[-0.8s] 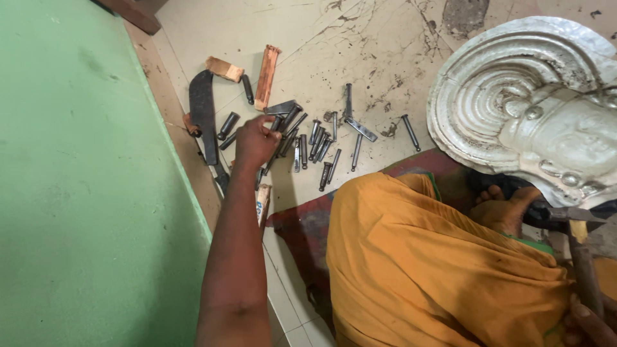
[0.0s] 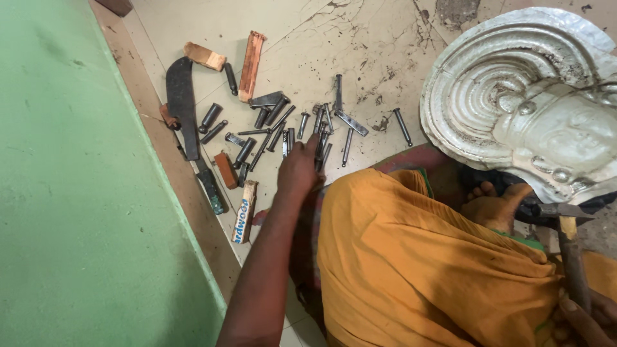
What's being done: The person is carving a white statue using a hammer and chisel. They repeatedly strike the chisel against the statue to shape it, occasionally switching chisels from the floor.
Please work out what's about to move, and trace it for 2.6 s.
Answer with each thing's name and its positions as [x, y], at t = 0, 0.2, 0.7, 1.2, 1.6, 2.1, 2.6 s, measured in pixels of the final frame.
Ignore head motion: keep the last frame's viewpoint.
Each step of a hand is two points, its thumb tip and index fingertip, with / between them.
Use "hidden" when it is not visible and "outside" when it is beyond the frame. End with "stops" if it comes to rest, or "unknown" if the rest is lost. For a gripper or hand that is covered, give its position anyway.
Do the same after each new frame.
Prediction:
wooden-handled hammer: [572, 254] [575, 259] [571, 253] [577, 249] [580, 247] [571, 250] [582, 265]
dark round-tipped steel chisel: [291, 141] [291, 141] [291, 141] [291, 141] [291, 141] [363, 126] [480, 103]
flat steel chisel: [352, 122] [357, 125] [363, 106] stops
slim steel chisel: [326, 157] [341, 138] [333, 133] [333, 133] [333, 133] [333, 133] hidden
left hand: [323, 162]/[317, 130] [338, 139]/[325, 111] [313, 98]/[301, 85] [222, 128]/[218, 123] [257, 137]/[254, 125] [307, 146]/[294, 125] [477, 129]/[478, 99]
right hand: [560, 295]/[564, 284] [562, 296]/[568, 289] [566, 300]/[569, 287] [559, 286]/[563, 288] [554, 284]/[559, 285] [551, 268]/[557, 268] [563, 305]/[563, 299]

